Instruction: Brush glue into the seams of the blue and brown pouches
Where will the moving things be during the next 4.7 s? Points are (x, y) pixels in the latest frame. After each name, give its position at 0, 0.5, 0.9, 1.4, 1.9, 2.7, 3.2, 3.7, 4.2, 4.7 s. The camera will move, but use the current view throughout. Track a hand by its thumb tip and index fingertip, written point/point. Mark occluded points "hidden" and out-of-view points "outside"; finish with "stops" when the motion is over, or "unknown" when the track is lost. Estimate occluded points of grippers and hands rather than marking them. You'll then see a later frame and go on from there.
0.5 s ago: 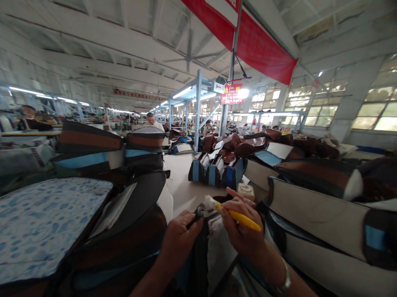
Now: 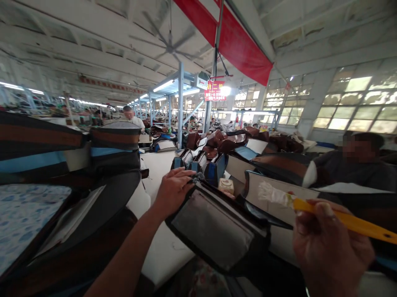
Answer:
yellow-handled glue brush: (316, 211) (236, 227) (231, 221) (225, 219) (234, 210) (223, 218) (214, 206) (212, 199) (233, 247) (207, 242)
blue and black pouch with grey lining: (217, 227) (202, 227) (193, 226) (195, 229) (196, 229) (194, 227) (193, 225) (196, 229) (191, 249) (189, 242)
right hand: (316, 207)/(313, 207) (244, 221)/(243, 226) (235, 215)/(234, 220) (220, 219)/(217, 218) (223, 212)/(220, 212) (222, 213)/(220, 215) (209, 207)/(213, 213) (207, 210)/(211, 214) (232, 225)/(233, 233) (214, 223)/(212, 232)

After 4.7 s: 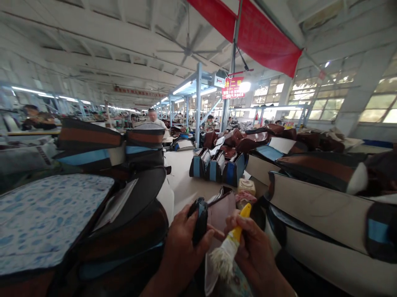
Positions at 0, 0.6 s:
yellow-handled glue brush: (233, 238) (226, 199)
right hand: (239, 220)/(238, 229) (228, 189)/(227, 195)

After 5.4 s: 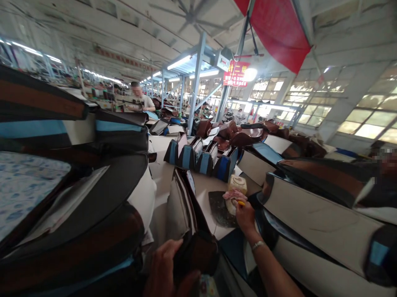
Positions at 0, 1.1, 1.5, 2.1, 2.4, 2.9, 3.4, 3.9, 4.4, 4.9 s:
yellow-handled glue brush: (239, 203) (257, 206) (233, 222) (236, 225) (235, 227) (266, 238) (267, 231) (248, 222) (255, 216) outside
blue and brown pouch with patterned lining: (191, 223) (194, 221) (195, 229) (196, 232) (196, 227) (196, 229) (197, 232) (196, 230) (194, 234) (203, 266)
left hand: (190, 267)/(177, 243) (201, 232)/(208, 221) (206, 232)/(213, 224) (209, 233)/(215, 227) (211, 235)/(216, 228) (208, 235)/(214, 225) (208, 233)/(215, 227) (219, 248)/(221, 238) (211, 246)/(216, 237) (179, 246)/(189, 236)
right hand: (234, 199)/(236, 201) (255, 208)/(253, 203) (229, 220)/(224, 217) (233, 224)/(227, 220) (238, 227)/(232, 221) (261, 236)/(257, 230) (261, 229)/(256, 223) (236, 225)/(233, 227) (248, 214)/(246, 214) (269, 282)/(261, 291)

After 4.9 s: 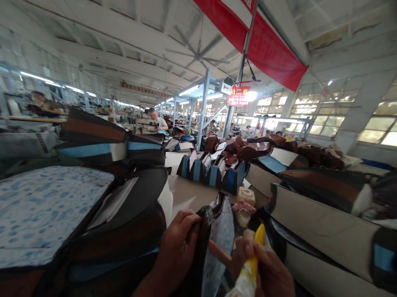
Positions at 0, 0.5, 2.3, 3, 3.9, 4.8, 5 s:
yellow-handled glue brush: (251, 264) (231, 240) hidden (273, 237) (259, 217) (262, 220) (278, 223)
blue and brown pouch with patterned lining: (214, 243) (212, 243) (208, 214) (207, 203) (217, 227) stops
left hand: (197, 229)/(203, 223) (196, 225)/(203, 215) (201, 175)/(200, 169) (222, 211)/(219, 205) (227, 232)/(230, 227) (224, 234)/(224, 225) (223, 234)/(224, 226)
right hand: (258, 245)/(253, 253) (243, 224)/(239, 229) unknown

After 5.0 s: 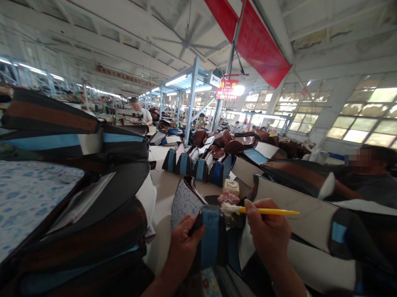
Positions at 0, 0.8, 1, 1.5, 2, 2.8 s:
yellow-handled glue brush: (256, 211) (242, 214) (239, 209) (247, 236) (214, 255) (223, 206)
blue and brown pouch with patterned lining: (198, 223) (197, 223) (197, 224) (204, 240) (203, 239) (203, 249)
left hand: (204, 226)/(206, 218) (209, 235)/(215, 229) (211, 237)/(216, 231) (194, 224)/(197, 218) (191, 229)/(190, 219) (192, 220)/(196, 226)
right hand: (243, 201)/(247, 212) (231, 206)/(238, 215) (225, 206)/(231, 214) (249, 217)/(253, 227) (221, 235)/(219, 241) (221, 197)/(222, 203)

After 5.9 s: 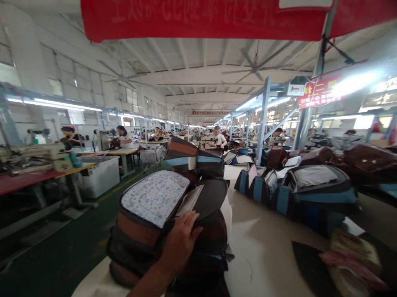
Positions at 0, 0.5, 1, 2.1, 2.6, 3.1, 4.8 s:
yellow-handled glue brush: hidden hidden outside (358, 263) (362, 274) (356, 288) (331, 257)
brown and black pouch with patterned lining: (205, 214) (264, 219) (280, 240) (265, 232) (265, 231) (267, 234) (278, 241)
left hand: (197, 227)/(198, 216) (287, 266)/(280, 263) (286, 295)/(284, 277) (262, 259)/(267, 259) (263, 251)/(268, 253) (266, 244)/(272, 245) (284, 247)/(286, 244)

